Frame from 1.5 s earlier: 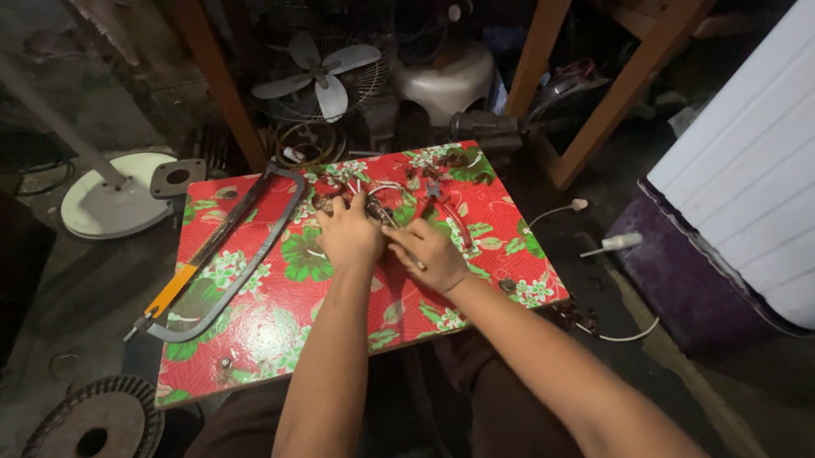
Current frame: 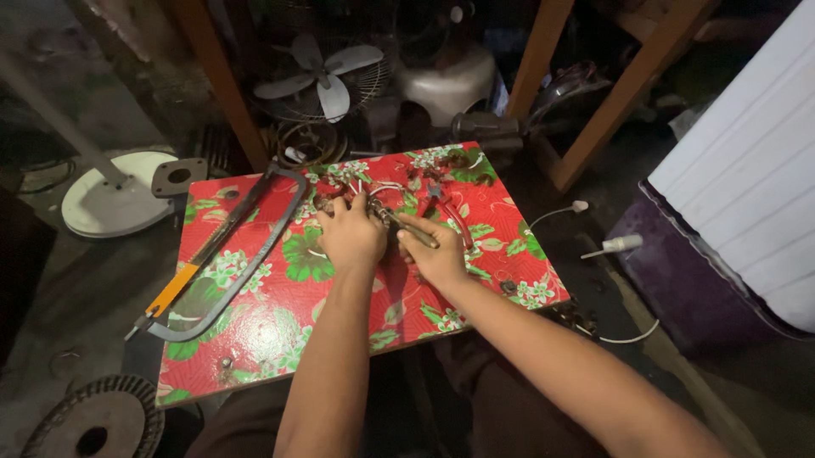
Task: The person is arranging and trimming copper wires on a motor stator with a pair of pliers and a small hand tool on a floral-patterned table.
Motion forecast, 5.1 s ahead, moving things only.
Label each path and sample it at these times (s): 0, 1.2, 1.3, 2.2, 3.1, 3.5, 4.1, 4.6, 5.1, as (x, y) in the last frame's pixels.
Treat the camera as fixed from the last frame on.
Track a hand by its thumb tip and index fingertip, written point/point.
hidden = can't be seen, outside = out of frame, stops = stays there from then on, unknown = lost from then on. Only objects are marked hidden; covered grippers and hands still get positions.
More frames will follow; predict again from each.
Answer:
small metal screwdriver-like hand tool: (410, 229) (403, 218) (406, 215) (395, 225) (395, 223) (400, 219) (405, 214) (392, 217) (397, 224)
right hand: (400, 235)/(397, 218) (405, 228)/(395, 211) (408, 227)/(396, 210) (393, 238)/(397, 233) (392, 229)/(402, 221) (400, 228)/(401, 216) (404, 230)/(404, 215) (381, 217)/(392, 202) (390, 214)/(404, 210)

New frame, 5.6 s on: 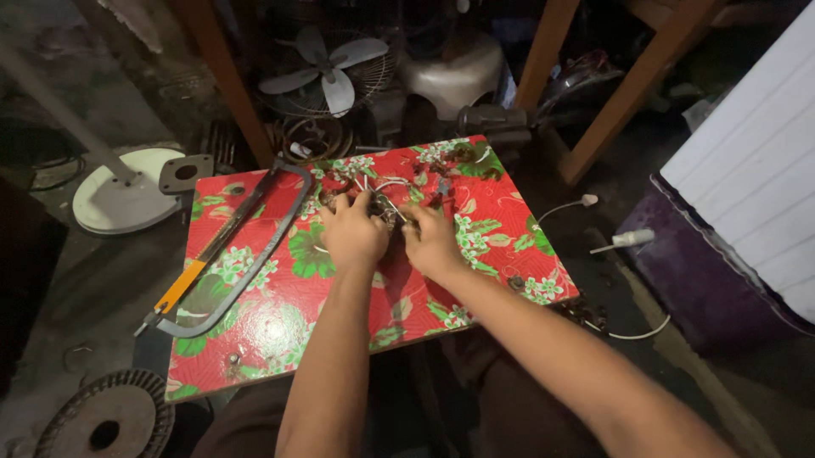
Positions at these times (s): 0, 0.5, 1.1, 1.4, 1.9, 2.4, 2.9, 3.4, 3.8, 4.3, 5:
small metal screwdriver-like hand tool: (402, 218) (410, 210) (403, 205) (405, 210) (405, 211) (415, 215) (423, 218) (414, 222) (413, 227) (393, 215) hidden
right hand: (407, 226)/(402, 206) (403, 213)/(398, 192) (395, 208)/(395, 206) (397, 217)/(396, 208) (396, 214)/(394, 207) (391, 209)/(397, 205) (431, 231)/(436, 221) (414, 228)/(419, 227) (413, 233)/(419, 232) (390, 216)/(397, 205) (403, 206)/(399, 203)

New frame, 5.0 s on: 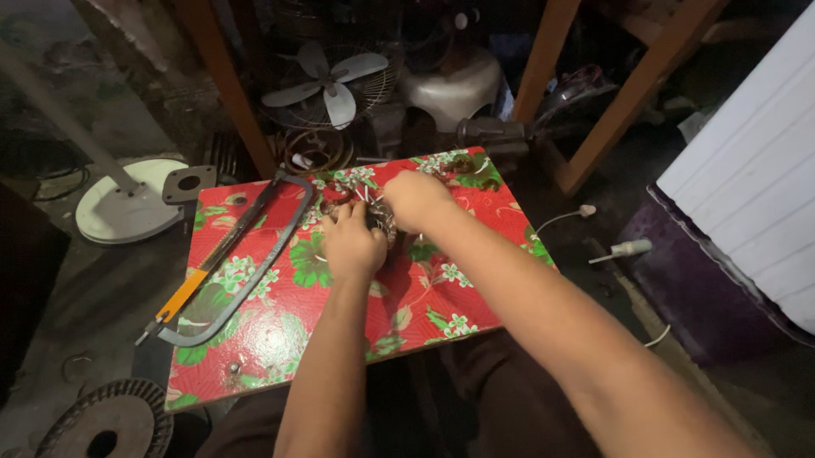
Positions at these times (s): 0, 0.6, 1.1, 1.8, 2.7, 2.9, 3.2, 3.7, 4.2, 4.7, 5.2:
small metal screwdriver-like hand tool: hidden hidden hidden hidden (443, 216) (438, 217) (433, 251) stops
small strand of copper wire: hidden hidden hidden hidden hidden hidden hidden hidden (400, 220) (421, 196) (487, 145)
left hand: (374, 232)/(361, 202) (374, 235)/(365, 201) (378, 233)/(369, 205) stops
right hand: (403, 213)/(399, 210) (418, 224)/(414, 215) (397, 230)/(399, 226) (403, 217)/(398, 211) (437, 229)/(438, 220) (430, 224)/(429, 206) (406, 226)/(405, 219) (381, 217)/(380, 216) (404, 222)/(405, 220) (428, 197)/(430, 200) (495, 143)/(499, 146)

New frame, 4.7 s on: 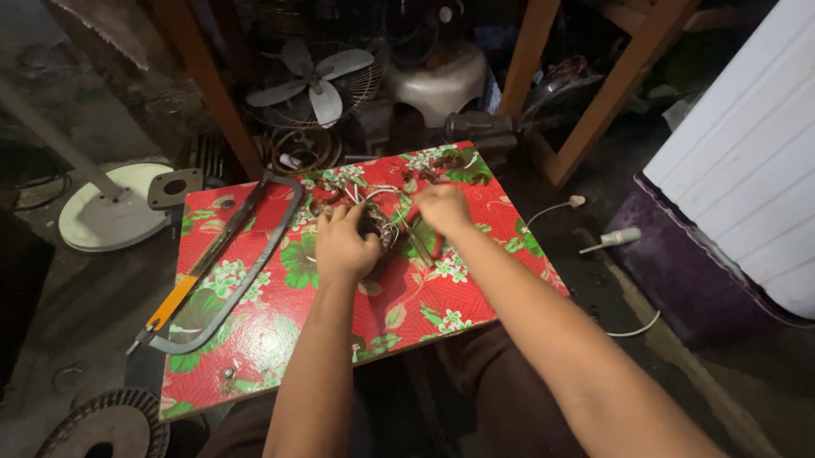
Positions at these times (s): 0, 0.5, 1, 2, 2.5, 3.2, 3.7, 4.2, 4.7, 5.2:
small strand of copper wire: (410, 196) (474, 143) hidden hidden hidden hidden hidden hidden hidden hidden
right hand: (417, 197)/(419, 199) (482, 141)/(485, 144) (398, 231)/(402, 228) (392, 216)/(394, 212) (396, 235)/(393, 226) (397, 234)/(397, 229) (398, 227)/(399, 223) (398, 228)/(399, 225) (398, 234)/(399, 230) (395, 230)/(395, 223)

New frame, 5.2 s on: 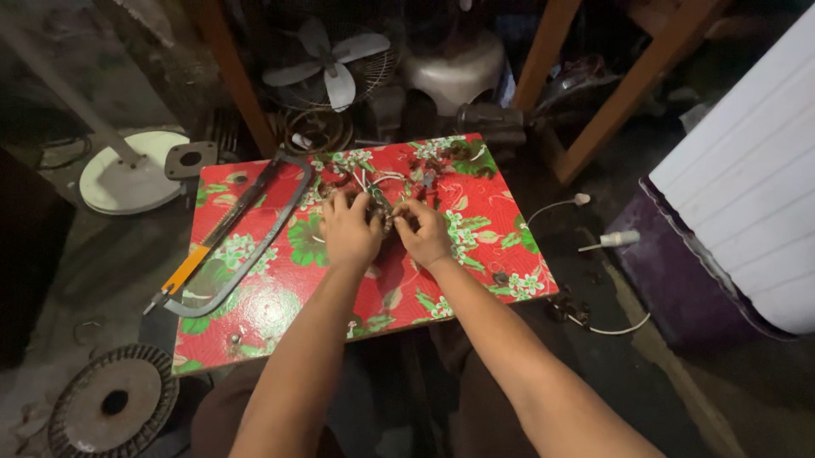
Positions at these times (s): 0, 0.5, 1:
left hand: (377, 216)/(368, 196) (375, 217)/(374, 212) (375, 219)/(372, 211)

